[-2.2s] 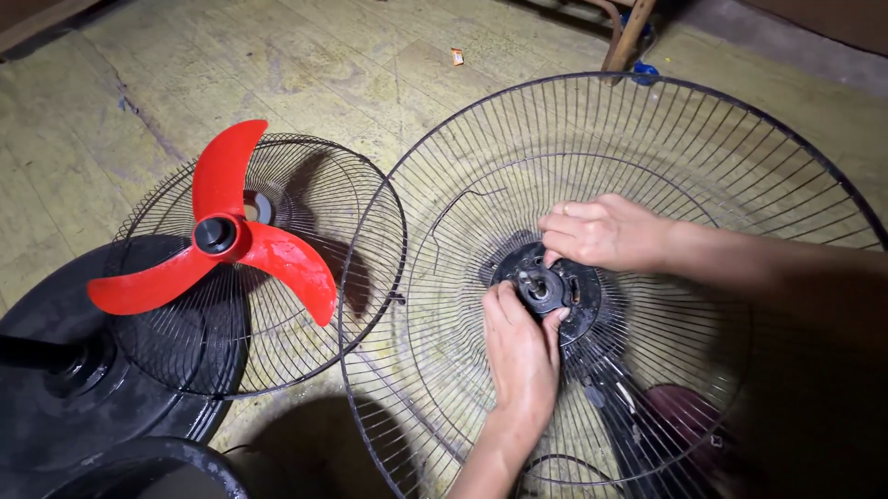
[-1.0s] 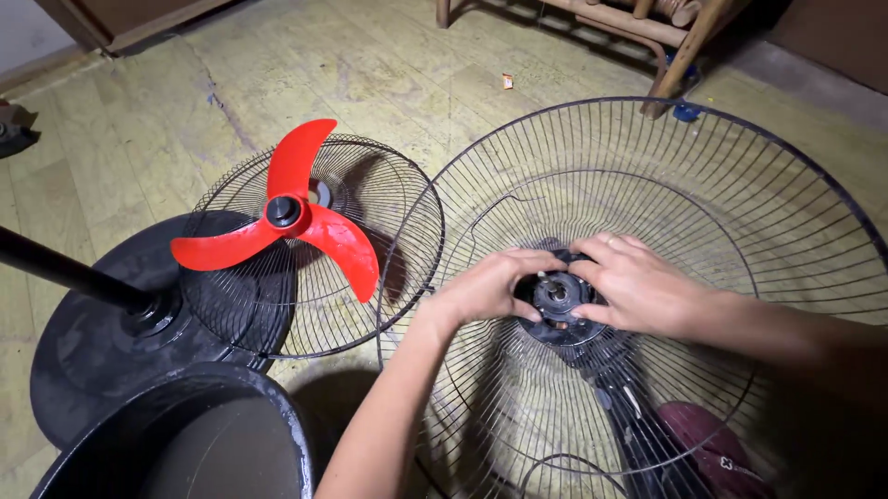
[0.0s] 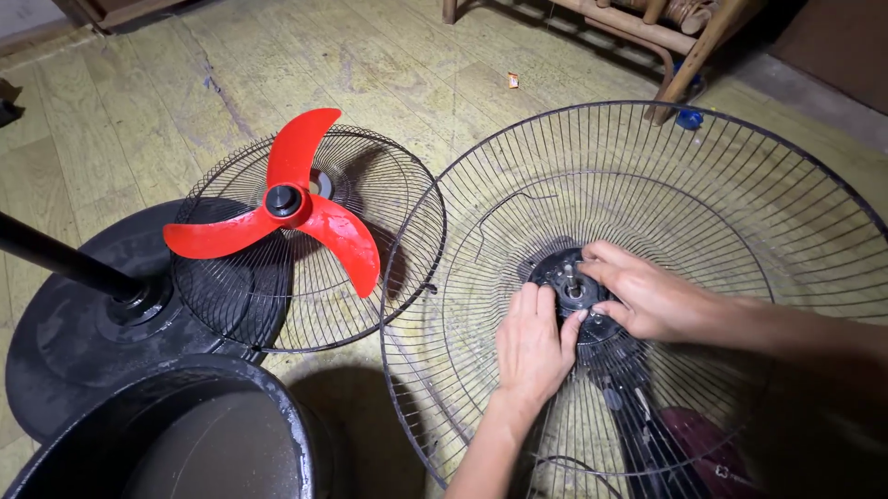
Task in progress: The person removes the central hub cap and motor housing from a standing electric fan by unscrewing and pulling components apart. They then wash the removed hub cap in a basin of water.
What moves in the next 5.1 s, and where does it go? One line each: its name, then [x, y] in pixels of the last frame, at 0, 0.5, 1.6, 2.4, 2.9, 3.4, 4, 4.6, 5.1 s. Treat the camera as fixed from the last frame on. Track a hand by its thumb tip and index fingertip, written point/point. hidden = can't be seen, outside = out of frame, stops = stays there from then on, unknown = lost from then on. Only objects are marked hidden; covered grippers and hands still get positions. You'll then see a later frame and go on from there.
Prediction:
black plastic fan hub nut: [576, 291] [569, 290] [568, 293] [571, 300] [560, 290] [557, 293] [558, 292] [551, 299] [550, 299]
left hand: [583, 312]/[552, 303] [580, 313]/[550, 304] [586, 311]/[551, 314] [585, 317]/[554, 329] [542, 321]/[554, 267] [543, 322]/[552, 269] [549, 318]/[549, 270] [546, 326]/[539, 278] [553, 328]/[531, 282]
right hand: [597, 313]/[575, 264] [599, 310]/[567, 266] [598, 301]/[554, 267] [599, 302]/[555, 280] [591, 296]/[563, 253] [585, 296]/[565, 249] [590, 294]/[567, 255] [584, 287]/[573, 263] [573, 284]/[571, 267]

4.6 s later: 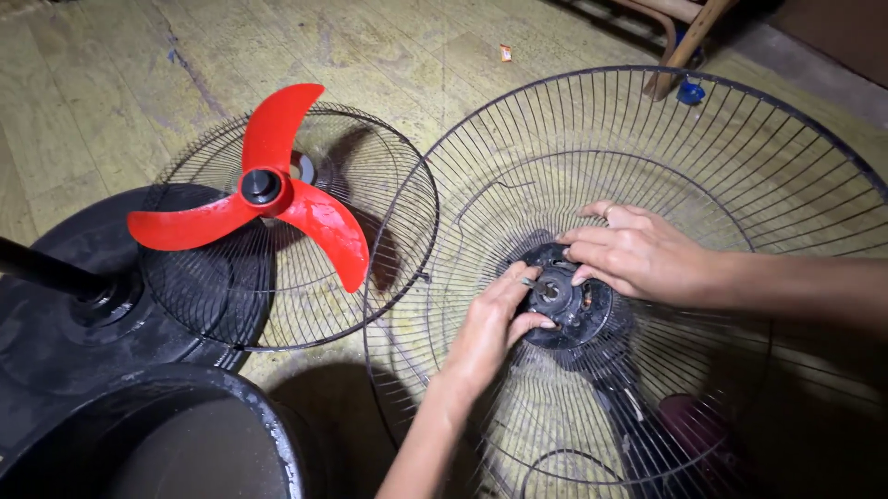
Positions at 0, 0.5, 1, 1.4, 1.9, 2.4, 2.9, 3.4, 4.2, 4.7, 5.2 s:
left hand: [548, 322]/[538, 271] [556, 323]/[531, 276] [549, 334]/[526, 283] [535, 333]/[521, 277] [507, 311]/[511, 278] [533, 319]/[520, 283] [548, 321]/[526, 273] [558, 316]/[533, 273] [557, 327]/[525, 291] [547, 325]/[521, 286] [551, 319]/[524, 292]
right hand: [587, 279]/[575, 253] [576, 276]/[573, 258] [577, 281]/[566, 254] [566, 316]/[571, 249] [540, 332]/[566, 268] [556, 322]/[570, 268] [560, 321]/[590, 267] [571, 316]/[584, 270] [568, 327]/[567, 277] [560, 324]/[574, 263] [566, 320]/[566, 265]

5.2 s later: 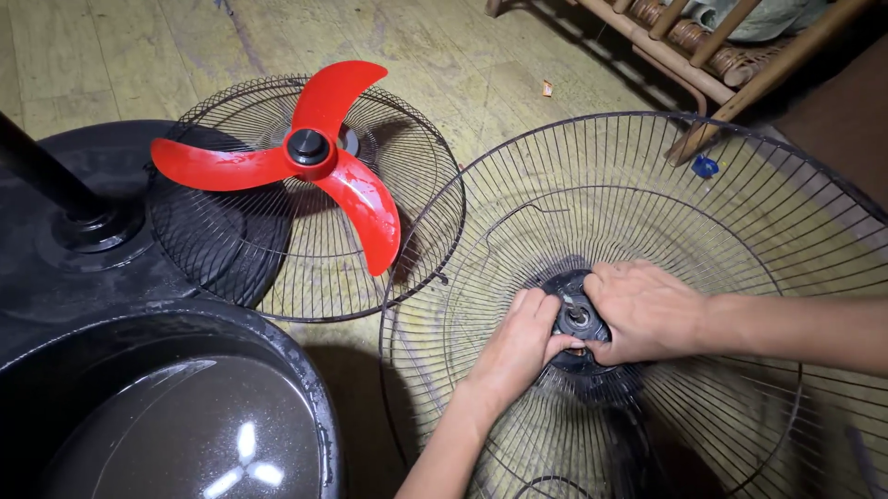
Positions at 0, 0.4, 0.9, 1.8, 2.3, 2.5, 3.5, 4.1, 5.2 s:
black plastic fan hub nut: [579, 317] [581, 321] [580, 328] [581, 326] [579, 319] [580, 321] [583, 322] [576, 331] [576, 337]
left hand: [582, 346]/[559, 315] [584, 350]/[559, 321] [598, 353]/[570, 348] [564, 361]/[581, 300] [565, 349]/[580, 293] [561, 350]/[583, 295] [566, 347]/[582, 297] [569, 361]/[560, 307] [532, 358]/[543, 325]
right hand: [595, 350]/[602, 298] [605, 349]/[599, 300] [619, 345]/[590, 301] [608, 338]/[611, 269] [610, 329]/[601, 270] [610, 333]/[598, 273] [615, 327]/[603, 274] [600, 323]/[600, 282] [580, 381]/[602, 330]

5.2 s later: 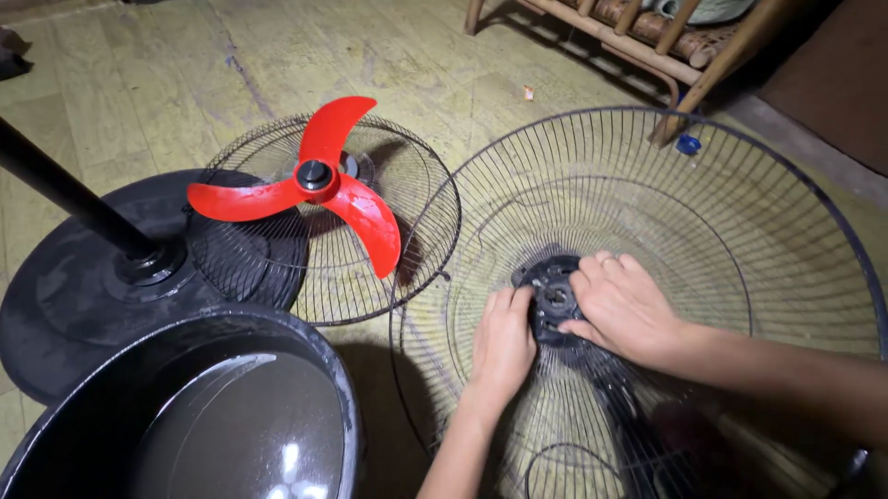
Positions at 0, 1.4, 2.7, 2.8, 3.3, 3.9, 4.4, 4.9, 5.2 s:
left hand: [523, 320]/[529, 290] [534, 315]/[531, 312] [545, 327]/[562, 275] [544, 327]/[559, 273] [546, 321]/[549, 274] [553, 321]/[541, 275] [562, 322]/[534, 287] [576, 315]/[530, 290] [530, 311]/[525, 285]
right hand: [564, 334]/[579, 288] [576, 314]/[563, 288] [583, 297]/[574, 245] [581, 296]/[573, 245] [579, 291]/[570, 245] [578, 283]/[570, 246] [571, 281]/[572, 251] [562, 275]/[565, 238] [573, 288]/[572, 244]

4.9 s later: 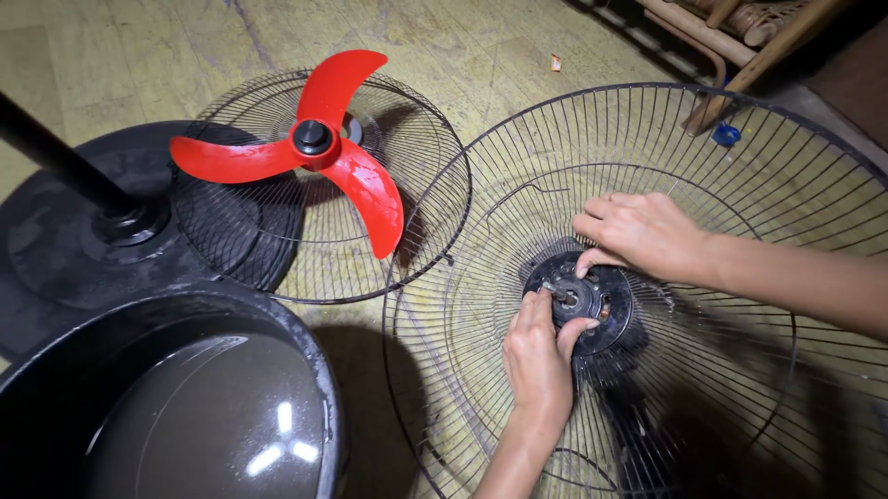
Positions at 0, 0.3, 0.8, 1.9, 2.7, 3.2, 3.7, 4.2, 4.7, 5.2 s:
left hand: [592, 324]/[541, 291] [540, 315]/[536, 285] [565, 311]/[543, 283] [569, 320]/[540, 297] [572, 310]/[551, 316] [566, 326]/[575, 267] [567, 326]/[563, 272] [577, 324]/[553, 271] [600, 316]/[549, 285] [565, 329]/[540, 297]
right hand: [579, 276]/[586, 234] [592, 294]/[594, 242] [578, 330]/[575, 265] [584, 323]/[576, 276] [602, 301]/[567, 271] [608, 298]/[603, 233] [603, 291]/[596, 239] [596, 278]/[602, 245] [586, 264]/[599, 227] [591, 334]/[594, 265]

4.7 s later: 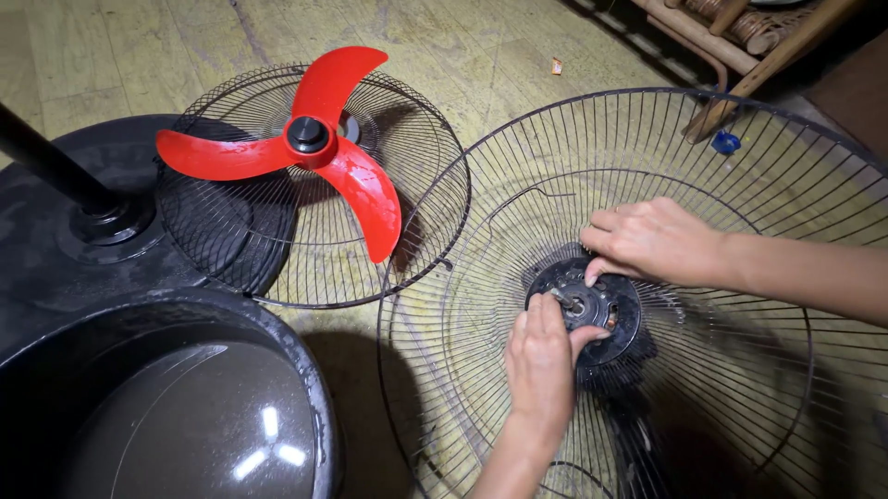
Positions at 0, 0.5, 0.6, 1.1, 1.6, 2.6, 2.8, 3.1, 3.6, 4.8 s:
left hand: [603, 335]/[551, 301] [568, 349]/[542, 315] [574, 348]/[542, 319] [572, 337]/[545, 314] [591, 339]/[559, 337] [552, 337]/[573, 288] [559, 338]/[572, 289] [563, 339]/[571, 289] [573, 344]/[548, 303] [532, 318]/[532, 304]
right hand: [590, 281]/[602, 244] [595, 354]/[598, 282] [593, 363]/[597, 293] [589, 339]/[583, 298] [603, 334]/[577, 298] [609, 324]/[594, 295] [609, 318]/[581, 283] [616, 318]/[581, 282] [588, 300]/[574, 280] [578, 340]/[570, 282]

